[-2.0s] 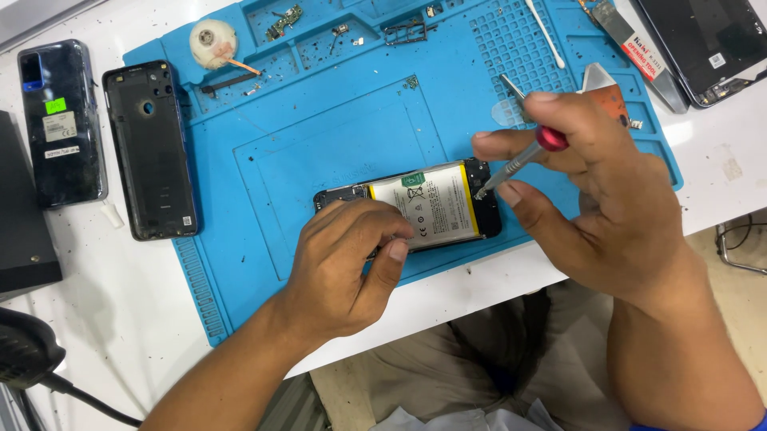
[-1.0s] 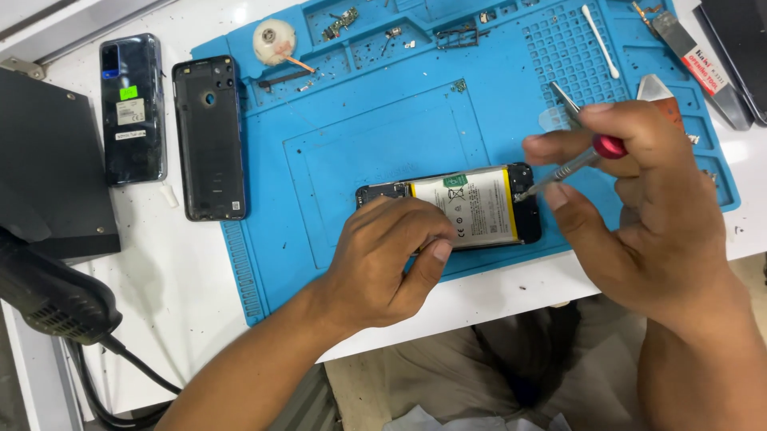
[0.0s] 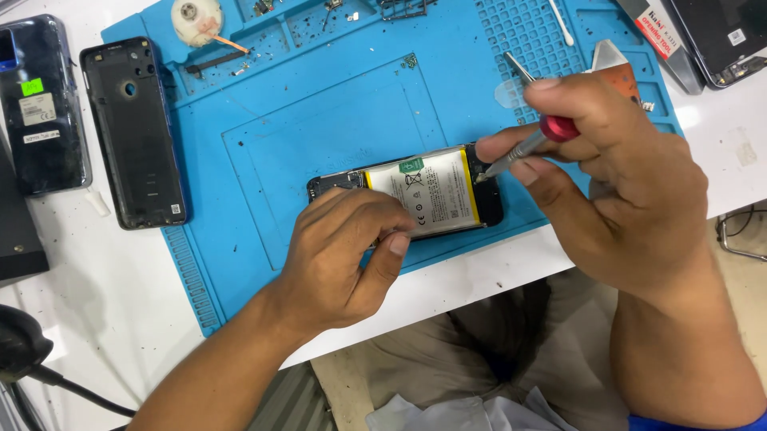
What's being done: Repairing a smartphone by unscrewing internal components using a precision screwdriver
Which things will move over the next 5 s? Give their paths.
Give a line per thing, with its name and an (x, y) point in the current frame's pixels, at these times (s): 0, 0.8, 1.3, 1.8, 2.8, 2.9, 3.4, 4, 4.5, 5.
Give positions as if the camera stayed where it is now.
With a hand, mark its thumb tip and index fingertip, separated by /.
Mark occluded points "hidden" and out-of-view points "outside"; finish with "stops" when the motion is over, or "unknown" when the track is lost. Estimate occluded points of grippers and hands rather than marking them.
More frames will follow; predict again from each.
silver precision screwdriver with red cap: (523, 150) (523, 147) (519, 146) (533, 142) (507, 162) (503, 163) (523, 160) (520, 183) (525, 178) (493, 175)
left hand: (398, 234)/(406, 229) (402, 235)/(409, 231) (403, 235)/(410, 231) (407, 233)/(410, 232) (415, 231)/(410, 227) (411, 230)/(408, 230) (393, 225)/(402, 231) (395, 224)/(400, 232) (402, 234)/(380, 177) (361, 257)/(361, 166)
right hand: (520, 155)/(539, 97) (523, 159)/(536, 93) (512, 155)/(533, 93) (510, 159)/(563, 89) (464, 170)/(562, 84) (462, 170)/(560, 81) (486, 160)/(589, 88) (477, 199)/(588, 128) (489, 186)/(605, 121) (477, 183)/(559, 116)

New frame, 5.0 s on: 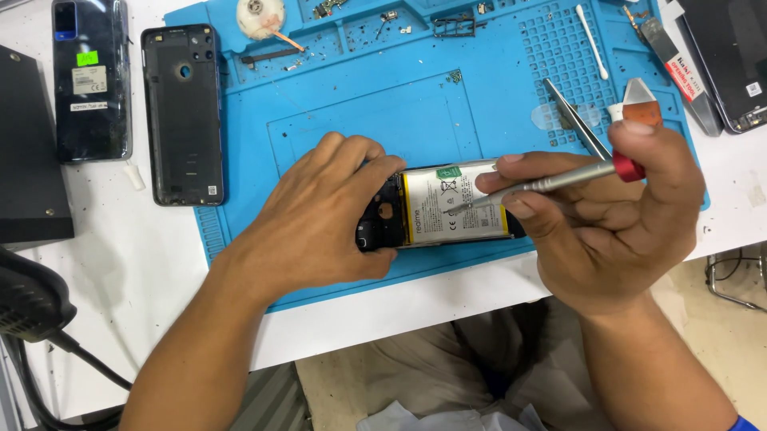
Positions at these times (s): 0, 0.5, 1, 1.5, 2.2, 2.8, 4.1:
silver precision screwdriver with red cap: (545, 184) (486, 221) (473, 225) (463, 227) (463, 221) (449, 235) (522, 171)
opened smartphone with exposed battery: (440, 205) (459, 201) (456, 202) (455, 201) (461, 194) (464, 189) (461, 203)
left hand: (390, 255)/(400, 168) (421, 256)/(417, 173) (405, 223)/(414, 178) (412, 231)/(418, 181) (426, 232)/(425, 167) (420, 229)/(430, 167) (437, 233)/(437, 217)
right hand: (524, 192)/(620, 135) (474, 223)/(525, 175) (463, 233)/(501, 180) (456, 244)/(462, 194) (456, 236)/(457, 188) (455, 235)/(457, 201) (518, 183)/(566, 104)

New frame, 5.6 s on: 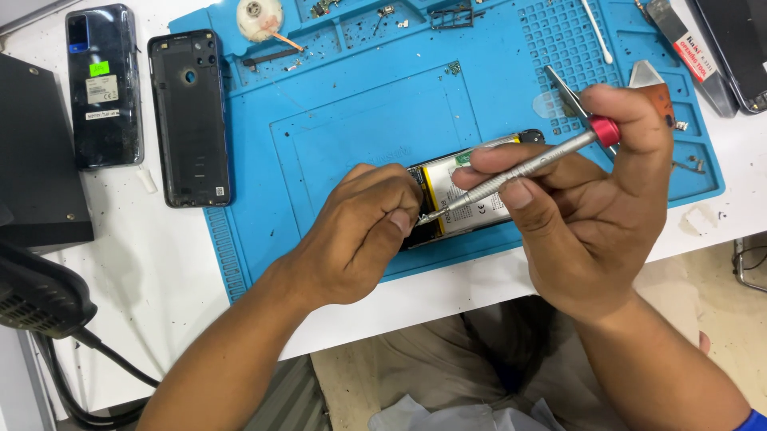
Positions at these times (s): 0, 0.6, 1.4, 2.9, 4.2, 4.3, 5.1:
silver precision screwdriver with red cap: (518, 171) (519, 173) (526, 170) (436, 233) (428, 247) (421, 256) (422, 246)
opened smartphone with exposed battery: (455, 194) (457, 194) (460, 193) (423, 209) stops
left hand: (401, 209)/(401, 234) (403, 208)/(407, 234) (408, 204)/(412, 229) (342, 172)/(380, 183) (352, 185)/(385, 193) (354, 185)/(384, 193) (359, 187)/(389, 197)
right hand: (514, 187)/(592, 102) (513, 186)/(586, 110) (521, 179)/(599, 109) (438, 244)/(461, 188) (426, 252)/(435, 232) (415, 278)/(431, 240) (422, 261)/(437, 217)

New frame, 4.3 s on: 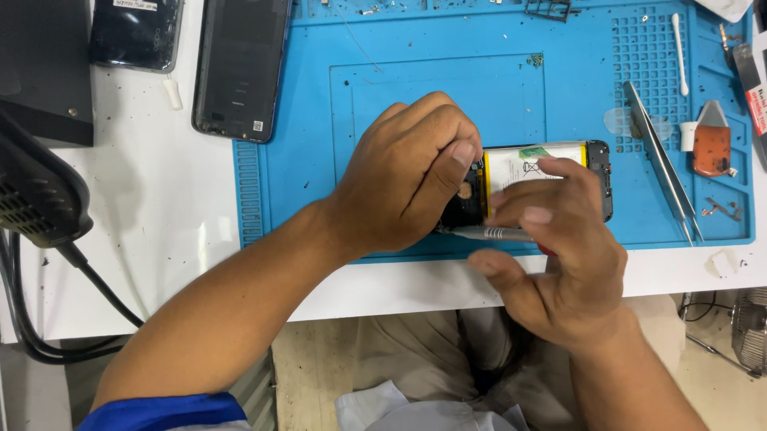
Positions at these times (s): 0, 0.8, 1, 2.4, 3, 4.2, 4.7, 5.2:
silver precision screwdriver with red cap: (500, 235) (502, 225) (493, 233) (479, 233) (489, 223) (611, 150) (626, 155) (632, 161)
opened smartphone with exposed battery: (516, 186) (518, 187) (518, 187) (530, 184) (533, 183) (525, 188) stops
left hand: (462, 143)/(470, 163) (467, 146)/(474, 168) (466, 148)/(474, 166) (473, 148)/(474, 167) (475, 151)/(478, 168) (495, 182)/(502, 178) (493, 165)/(488, 184) (493, 171)/(486, 187)
right hand: (478, 258)/(528, 219) (490, 242)/(536, 197) (485, 238)/(523, 212) (473, 242)/(498, 211) (474, 238)/(510, 192) (587, 156)/(703, 96) (607, 159)/(738, 109) (598, 166)/(753, 119)

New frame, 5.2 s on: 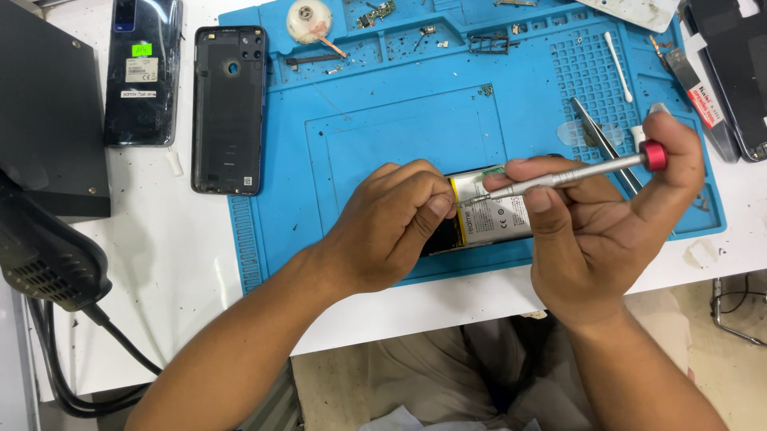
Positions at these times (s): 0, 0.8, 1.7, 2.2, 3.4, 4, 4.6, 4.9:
silver precision screwdriver with red cap: (562, 177) (473, 152) (437, 159) (436, 154) (439, 160) (432, 160) (432, 161) (457, 147)
left hand: (443, 200)/(446, 213) (354, 135)/(390, 120) (352, 140)/(388, 124) (355, 139)/(391, 123) (358, 138)/(395, 122) (362, 140)/(396, 124) (362, 140)/(398, 125) (384, 147)/(403, 137)
right hand: (537, 184)/(651, 131) (454, 173)/(506, 104) (432, 169)/(450, 113) (430, 167)/(446, 105) (419, 169)/(449, 125) (429, 173)/(436, 119) (430, 165)/(441, 124) (444, 157)/(487, 89)

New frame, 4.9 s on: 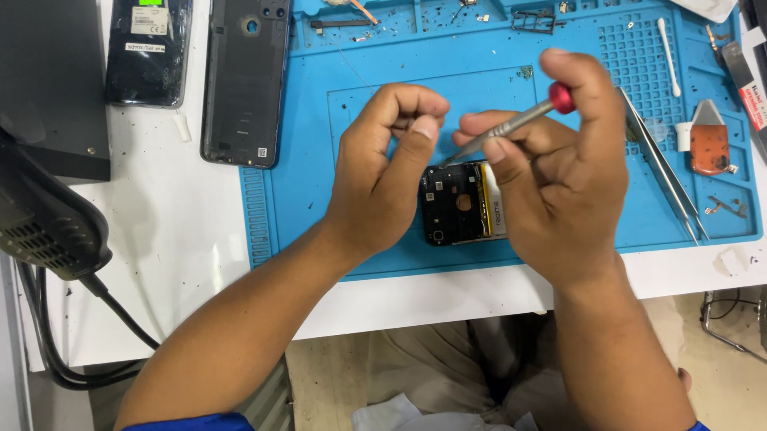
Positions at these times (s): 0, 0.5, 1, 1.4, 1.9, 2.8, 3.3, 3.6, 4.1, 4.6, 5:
silver precision screwdriver with red cap: (507, 127) (576, 107) (568, 109) (583, 110) (602, 106) (601, 112) (576, 124) (563, 127) (557, 126) (543, 134) (544, 128)
left hand: (426, 122)/(445, 112) (464, 157)/(472, 148) (457, 149)/(459, 156) (452, 144)/(461, 151) (457, 140)/(468, 138) (463, 150)/(475, 143) (449, 145)/(470, 133) stops
right hand: (490, 137)/(551, 64) (553, 102)/(658, 40) (544, 106)/(648, 44) (565, 103)/(674, 46) (588, 102)/(713, 43) (580, 109)/(714, 47) (558, 119)/(651, 56) (542, 127)/(626, 57) (536, 130)/(609, 62) (493, 159)/(568, 92) (514, 143)/(565, 78)

